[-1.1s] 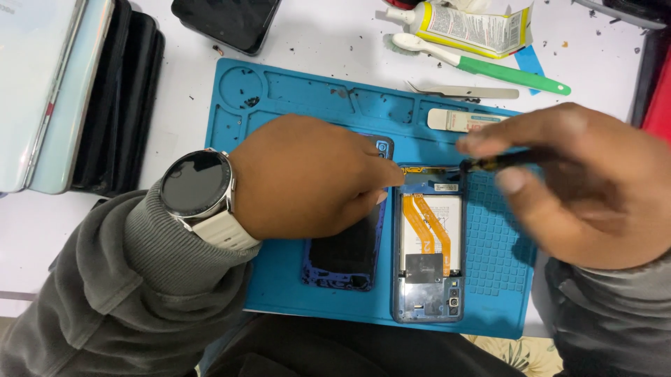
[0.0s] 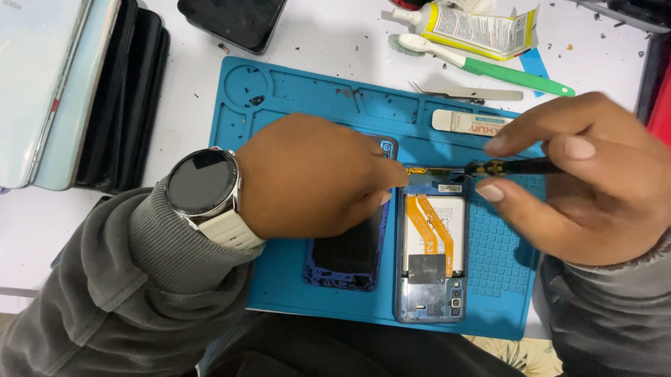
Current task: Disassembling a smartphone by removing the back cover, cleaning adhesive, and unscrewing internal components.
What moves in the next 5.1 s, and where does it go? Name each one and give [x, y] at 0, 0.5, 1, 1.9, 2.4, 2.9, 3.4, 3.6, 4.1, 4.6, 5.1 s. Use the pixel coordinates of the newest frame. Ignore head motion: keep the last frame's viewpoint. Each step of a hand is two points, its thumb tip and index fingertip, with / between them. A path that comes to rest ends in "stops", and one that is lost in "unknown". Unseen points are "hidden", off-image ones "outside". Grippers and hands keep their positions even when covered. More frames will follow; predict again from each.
black and yellow precision screwdriver: [514, 167] [519, 155] [527, 148] [533, 145] [519, 166] [528, 152] [475, 160] [458, 164] [445, 169] [441, 175] [489, 154]
left hand: [383, 192]/[376, 191] [382, 193]/[376, 193] [380, 193]/[375, 193] [380, 193]/[378, 193] [382, 195]/[378, 194] [380, 193]/[380, 192] [380, 196]/[380, 191] [380, 195]/[382, 190] [379, 193]/[370, 192] [382, 199]/[393, 190] [377, 198]/[381, 193]
right hand: [487, 183]/[569, 134] [523, 164]/[606, 107] [535, 161]/[610, 85] [533, 158]/[614, 79] [512, 180]/[584, 124] [529, 160]/[542, 125] [470, 181]/[489, 85] [459, 182]/[467, 99] [459, 187]/[454, 115] [460, 186]/[439, 125] [471, 172]/[464, 129]

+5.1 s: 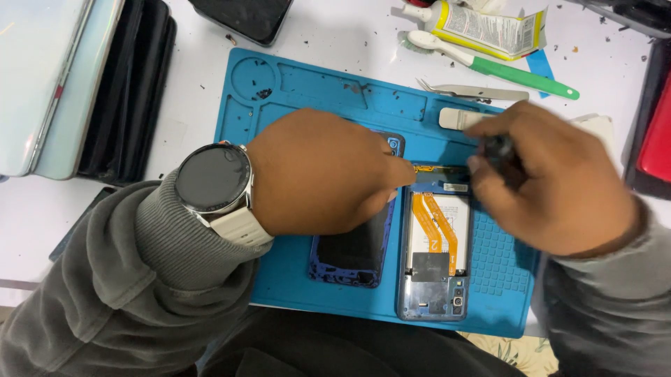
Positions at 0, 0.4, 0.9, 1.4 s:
black and yellow precision screwdriver: [495, 153] [471, 176] [459, 178] [473, 166]
left hand: [383, 195]/[386, 190] [384, 194]/[375, 193] stops
right hand: [476, 170]/[471, 128] [473, 178]/[460, 165] [464, 178]/[462, 168] [463, 173]/[470, 169]

